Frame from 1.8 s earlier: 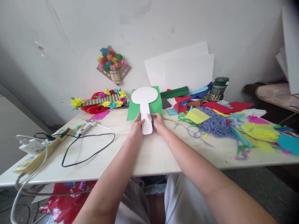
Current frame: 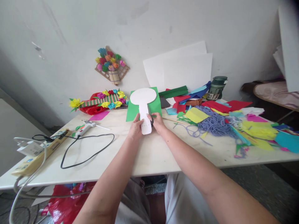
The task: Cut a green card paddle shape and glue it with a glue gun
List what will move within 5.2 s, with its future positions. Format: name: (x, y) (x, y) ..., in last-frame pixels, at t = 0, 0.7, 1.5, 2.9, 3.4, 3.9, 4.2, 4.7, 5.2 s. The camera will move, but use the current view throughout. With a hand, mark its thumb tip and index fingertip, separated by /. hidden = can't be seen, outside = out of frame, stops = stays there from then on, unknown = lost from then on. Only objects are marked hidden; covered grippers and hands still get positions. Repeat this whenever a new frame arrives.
white paddle shape with green card backing: (143, 106) (143, 105) (141, 103) (143, 100) (144, 99) (137, 102) (138, 105) (137, 108) (137, 111)
left hand: (144, 120)/(138, 113) (144, 120)/(138, 113) (141, 119)/(128, 113) (144, 117)/(124, 111) (144, 116)/(122, 113) (119, 114)/(127, 113) (131, 117)/(132, 114) stops
right hand: (147, 114)/(151, 114) (146, 114)/(151, 114) (146, 117)/(151, 113) (146, 117)/(151, 112) (147, 116)/(152, 111) (146, 119)/(150, 112) (149, 120)/(151, 111) stops

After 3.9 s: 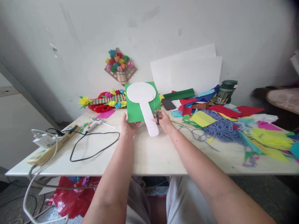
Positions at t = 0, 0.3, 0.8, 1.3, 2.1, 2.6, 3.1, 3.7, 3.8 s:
white paddle shape with green card backing: (143, 103) (144, 105) (143, 108) (143, 111) (146, 100) (148, 98) (146, 98) (159, 103) (160, 104)
black-handled scissors: (156, 114) (158, 115) (158, 114) (158, 114) (158, 107) (157, 109) (173, 107) (177, 109) (180, 109)
left hand: (126, 113)/(133, 112) (137, 116)/(138, 114) (138, 118)/(138, 114) (137, 118)/(138, 115) (150, 120)/(146, 110) (149, 121)/(144, 111) (142, 120)/(139, 112) (143, 123)/(145, 114) (144, 124)/(146, 114)
right hand: (152, 119)/(156, 112) (154, 120)/(157, 112) (155, 120)/(157, 112) (155, 121)/(156, 113) (155, 115)/(157, 107) (154, 115)/(156, 108) (167, 109)/(170, 106) (170, 107)/(173, 108) (175, 106)/(175, 109)

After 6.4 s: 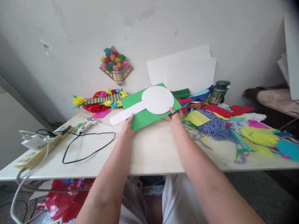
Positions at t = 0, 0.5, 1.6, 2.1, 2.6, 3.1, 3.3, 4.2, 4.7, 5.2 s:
white paddle shape with green card backing: (149, 104) (147, 104) (150, 104) (146, 104) (143, 107) (139, 113) (138, 116) stops
black-handled scissors: (178, 111) (178, 111) (182, 105) (178, 105) (174, 106) (162, 112) (158, 119) (155, 125) stops
left hand: (134, 113)/(134, 111) (132, 114)/(132, 112) (117, 112)/(133, 108) (139, 113)/(137, 108) (135, 114)/(136, 109) (131, 115)/(133, 112) (130, 118)/(132, 114) (132, 120)/(132, 115) stops
right hand: (170, 107)/(175, 109) (177, 104)/(176, 107) (174, 107)/(181, 104) (170, 108)/(176, 105) (167, 109)/(170, 105) (155, 113)/(158, 113) (153, 120)/(157, 122) (151, 124)/(154, 130) (149, 124)/(153, 130) (149, 127)/(154, 129)

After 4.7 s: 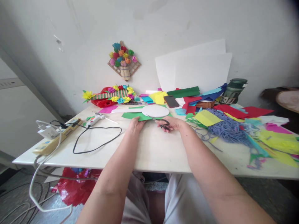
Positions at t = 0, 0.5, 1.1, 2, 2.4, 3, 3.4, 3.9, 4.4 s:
right hand: (156, 121)/(159, 127) (155, 124)/(160, 126) (154, 123)/(159, 126) (152, 125)/(160, 126) (152, 125)/(160, 125) (152, 126)/(159, 124) (152, 129)/(157, 123) (154, 123)/(154, 121) (152, 120)/(156, 124)

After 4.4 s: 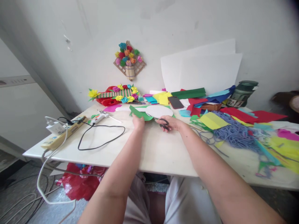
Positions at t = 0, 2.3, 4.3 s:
right hand: (155, 120)/(160, 124) (160, 125)/(165, 127) (158, 126)/(161, 126)

